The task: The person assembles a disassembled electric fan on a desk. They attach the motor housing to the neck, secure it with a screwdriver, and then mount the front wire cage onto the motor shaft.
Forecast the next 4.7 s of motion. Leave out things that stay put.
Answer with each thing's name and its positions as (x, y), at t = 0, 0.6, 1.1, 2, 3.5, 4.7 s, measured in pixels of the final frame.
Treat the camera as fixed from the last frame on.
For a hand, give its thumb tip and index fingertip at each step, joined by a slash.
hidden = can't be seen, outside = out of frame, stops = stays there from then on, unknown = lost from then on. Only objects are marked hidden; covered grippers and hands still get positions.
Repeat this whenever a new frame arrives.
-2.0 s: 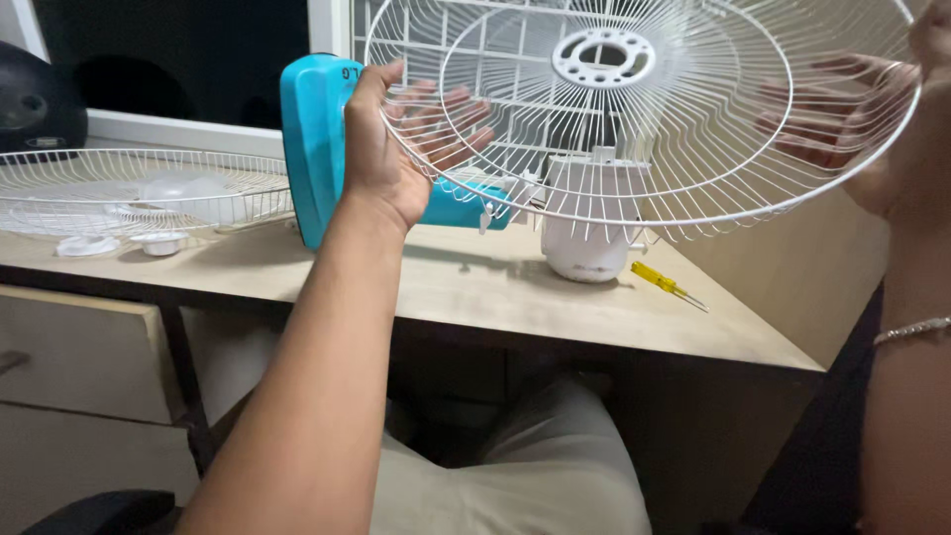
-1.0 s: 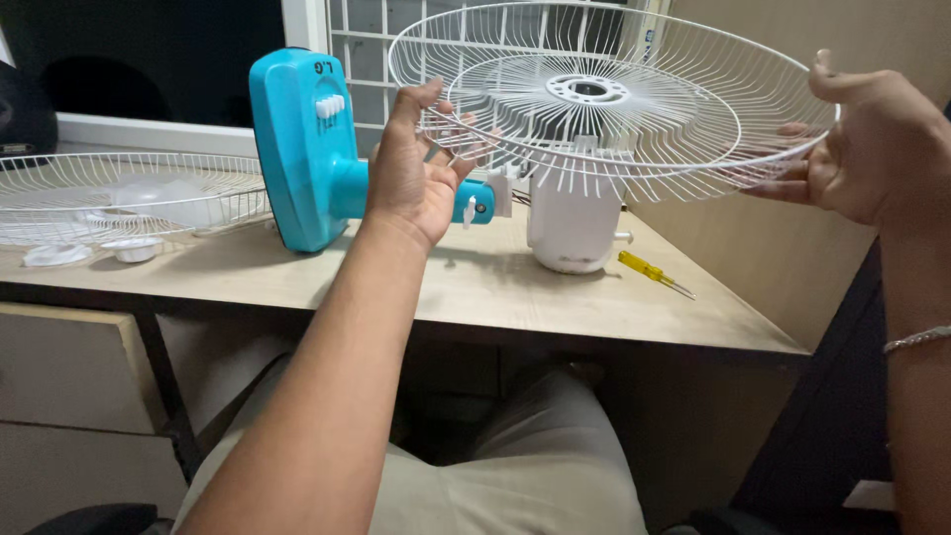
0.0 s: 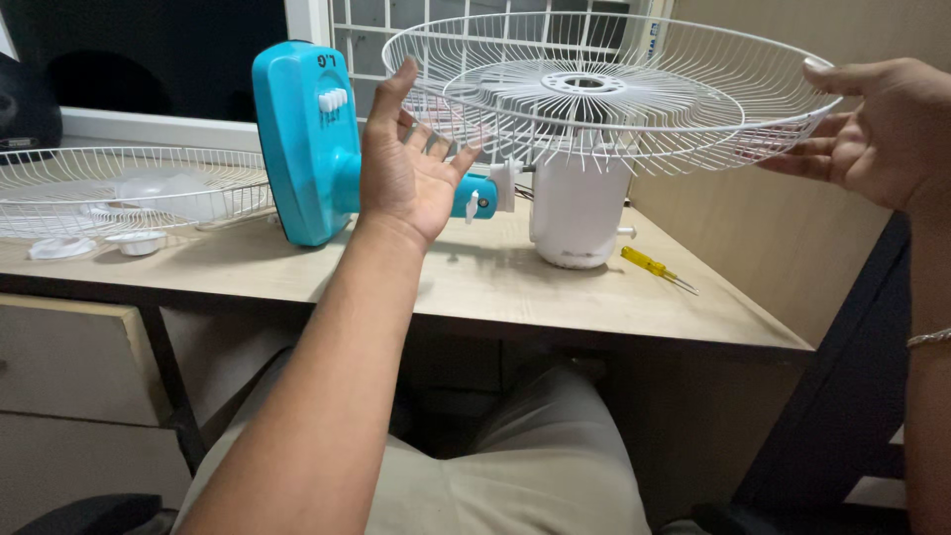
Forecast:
white wire fan cage with hub hole: (594, 91) (597, 113) (600, 126) stops
left hand: (412, 80)/(411, 90) (424, 74)/(433, 92) (419, 87)/(430, 99) (432, 96)/(437, 128) (434, 77)/(424, 104) (464, 86)/(448, 117)
right hand: (821, 71)/(823, 90) (799, 87)/(794, 116) (780, 82)/(788, 120) (790, 61)/(803, 120) (813, 80)/(837, 145) (821, 69)/(833, 132)

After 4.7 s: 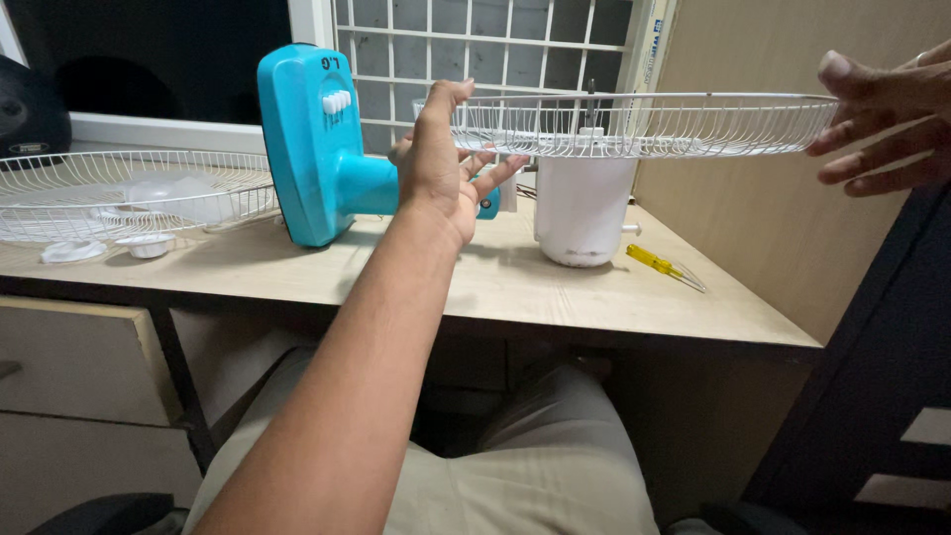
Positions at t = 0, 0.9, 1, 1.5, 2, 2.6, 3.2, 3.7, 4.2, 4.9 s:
white plastic lock ring: (73, 251) (73, 251) (73, 251) (73, 251) (85, 250) (95, 249) (100, 248) (106, 186) (472, 17) (638, 33)
left hand: (468, 88)/(451, 119) (450, 74)/(428, 134) (442, 76)/(394, 125) (346, 134)/(332, 137) (79, 246)/(55, 243) (99, 261)/(70, 255) (110, 257)/(85, 267) (114, 183)/(96, 209) outside/(475, 40) (616, 51)/(617, 25)
right hand: (822, 69)/(835, 132) (836, 77)/(851, 116) (830, 54)/(840, 86) (396, 151)/(394, 159) (191, 269)/(173, 246) (277, 263)/(282, 259) (315, 253)/(313, 259) (352, 268)/(351, 271) (457, 87)/outside (644, 63)/(632, 8)

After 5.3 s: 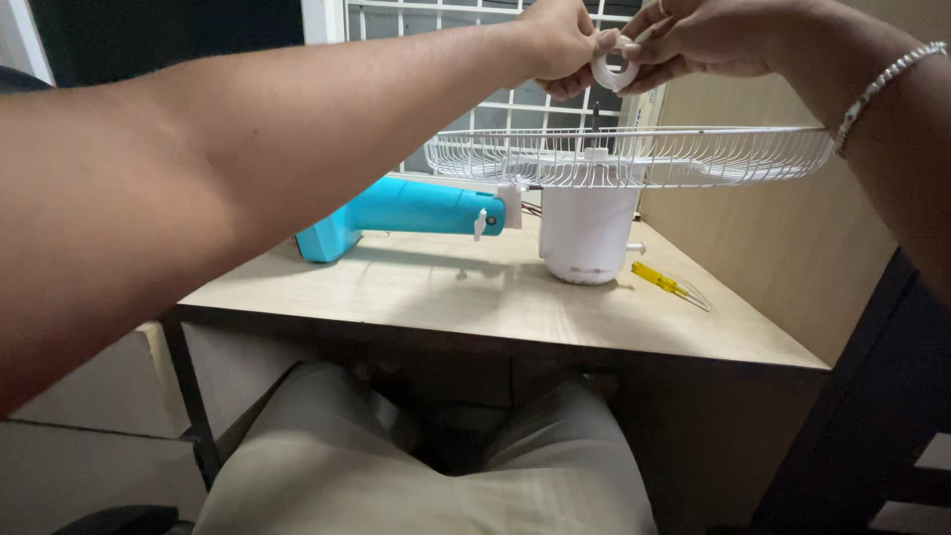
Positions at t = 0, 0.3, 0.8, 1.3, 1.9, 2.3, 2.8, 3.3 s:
white wire fan cage with hub hole: (606, 158) (606, 158) (600, 162) (598, 170) (594, 168) (589, 166) stops
white plastic lock ring: (615, 64) (601, 104) (595, 139) (596, 152) (594, 162) (588, 156) stops
turquoise fan body with white motor: (428, 208) (428, 208) (428, 208) (443, 219) (454, 221) (425, 208) stops
left hand: (615, 37)/(591, 71) (594, 78)/(575, 111) (607, 99)/(584, 118) (593, 121)/(586, 116) (585, 119)/(576, 119) (493, 35)/(492, 34) (397, 173)/(404, 219) (460, 180)/(476, 203)
right hand: (629, 57)/(622, 54) (612, 87)/(602, 84) (613, 125)/(608, 120) (602, 135)/(604, 136) (589, 158)/(602, 142) (586, 158)/(590, 137) (588, 159)/(593, 147) (594, 156)/(601, 132)

